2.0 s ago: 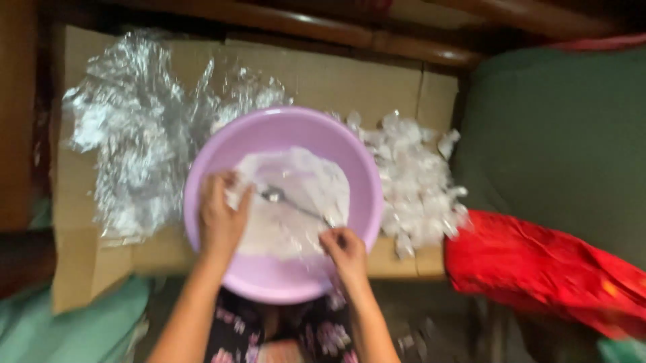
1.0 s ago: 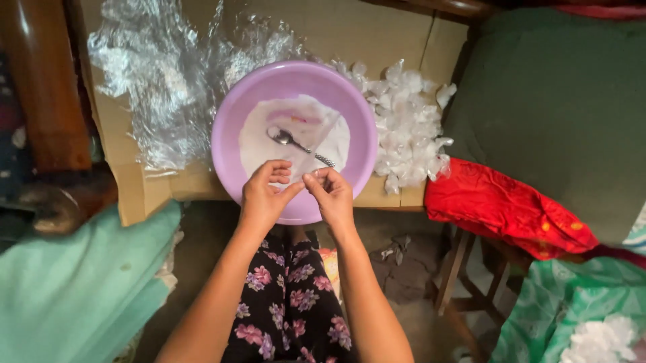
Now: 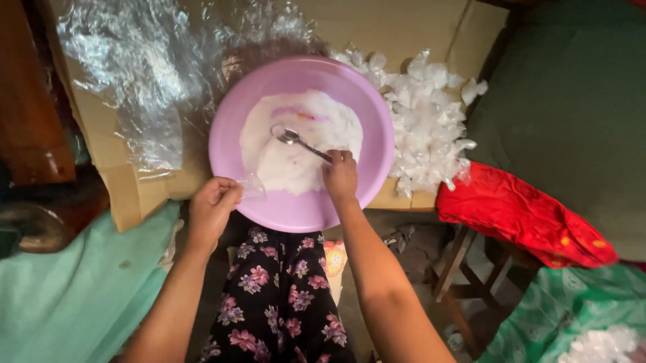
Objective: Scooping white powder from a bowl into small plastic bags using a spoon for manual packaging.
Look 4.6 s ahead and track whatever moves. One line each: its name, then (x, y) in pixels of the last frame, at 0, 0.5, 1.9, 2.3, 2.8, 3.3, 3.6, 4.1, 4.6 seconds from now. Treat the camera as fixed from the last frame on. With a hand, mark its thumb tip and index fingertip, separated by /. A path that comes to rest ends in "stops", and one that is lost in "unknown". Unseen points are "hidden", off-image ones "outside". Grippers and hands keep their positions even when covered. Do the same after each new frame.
metal spoon: (308, 147) (308, 151) (351, 167) (310, 183) (351, 205) (344, 231) (342, 234) (333, 173) (306, 176)
small clear plastic bag: (250, 185) (237, 175) (226, 177) (225, 178) (293, 178) (310, 186) (306, 184) (277, 191) (268, 246)
left hand: (239, 188)/(238, 186) (221, 186)/(222, 184) (210, 176)/(203, 172) (212, 176)/(207, 172) (284, 174)/(281, 170) (300, 184)/(300, 182) (297, 185)/(296, 184) (265, 200)/(262, 196) (277, 230)/(269, 199)
right hand: (326, 167)/(331, 155) (330, 167)/(333, 163) (372, 179)/(368, 176) (334, 190)/(327, 185) (400, 230)/(393, 219) (366, 245)/(360, 235) (366, 253)/(359, 243) (344, 191)/(363, 180) (262, 255)/(258, 248)

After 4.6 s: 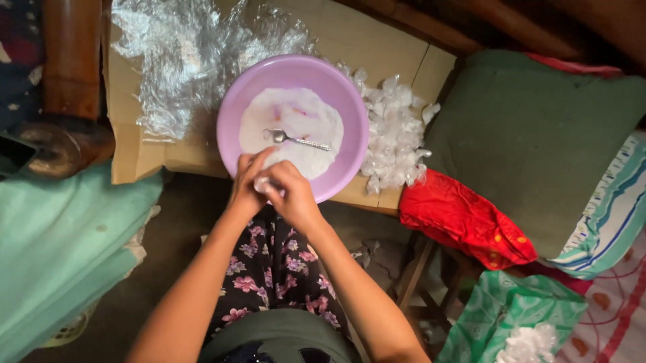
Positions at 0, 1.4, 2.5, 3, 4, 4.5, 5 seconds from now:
small clear plastic bag: (263, 185) (290, 185) (295, 163) (297, 164) (357, 130) hidden hidden
left hand: (270, 181)/(268, 152) (298, 185)/(302, 182) (290, 168)/(287, 147) (291, 155)/(284, 129) (291, 183)/(279, 150) (218, 157)/(211, 151) (204, 84)/(203, 70)
right hand: (261, 182)/(260, 175) (294, 165)/(296, 159) (305, 162)/(308, 161) (303, 159)/(305, 154) (385, 133)/(383, 133) (345, 163)/(349, 152) (305, 203)/(304, 195)

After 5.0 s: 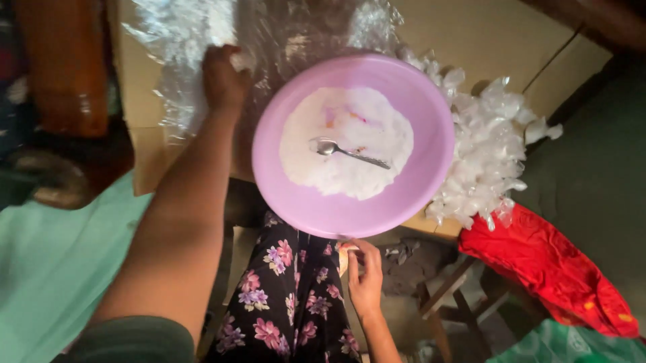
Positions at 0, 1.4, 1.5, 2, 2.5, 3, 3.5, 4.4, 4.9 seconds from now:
metal spoon: (350, 154) (350, 154) (350, 154) (350, 154) (350, 154) (349, 157) (370, 129) (408, 258) (417, 270)
small clear plastic bag: (240, 63) (359, 199) (363, 204) (345, 209) (319, 215) (260, 198) (252, 195) (351, 213) (370, 221)
left hand: (241, 72)/(240, 54) (288, 150)/(272, 142) (351, 203)/(352, 195) (337, 219)/(335, 215) (299, 217)/(310, 219) (255, 211)/(242, 207) (241, 212)/(234, 206) (349, 208)/(347, 206) (368, 225)/(367, 223)
right hand: (352, 255)/(352, 242) (387, 206)/(392, 196) (381, 203)/(385, 196) (349, 223)/(352, 217) (335, 224)/(331, 219) (371, 171)/(374, 163) (385, 140)/(383, 131) (443, 284)/(436, 268) (435, 290)/(428, 273)

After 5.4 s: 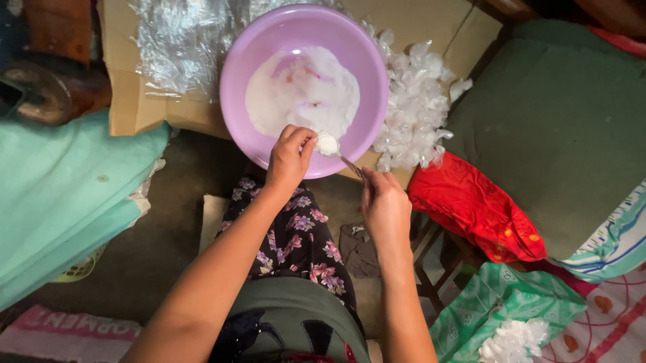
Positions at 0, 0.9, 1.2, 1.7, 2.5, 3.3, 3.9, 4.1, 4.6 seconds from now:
metal spoon: (347, 162) (345, 172) (346, 176) (348, 148) (319, 116) stops
small clear plastic bag: (316, 139) (315, 146) (315, 150) (287, 139) (272, 188) (290, 113) (294, 127) (286, 129) (263, 109)
left hand: (316, 143)/(314, 140) (308, 145)/(307, 143) (308, 148)/(307, 146) (280, 141)/(279, 140) (289, 124)/(287, 126) (288, 109)/(286, 99) (289, 138)/(286, 120) (278, 124)/(274, 108) (257, 111)/(259, 93)
right hand: (366, 184)/(362, 174) (367, 197)/(360, 183) (370, 201)/(363, 187) (359, 170)/(358, 161) (285, 196)/(285, 193) (292, 135)/(311, 114) (300, 122)/(298, 118) (294, 124)/(294, 116) (270, 115)/(268, 121)

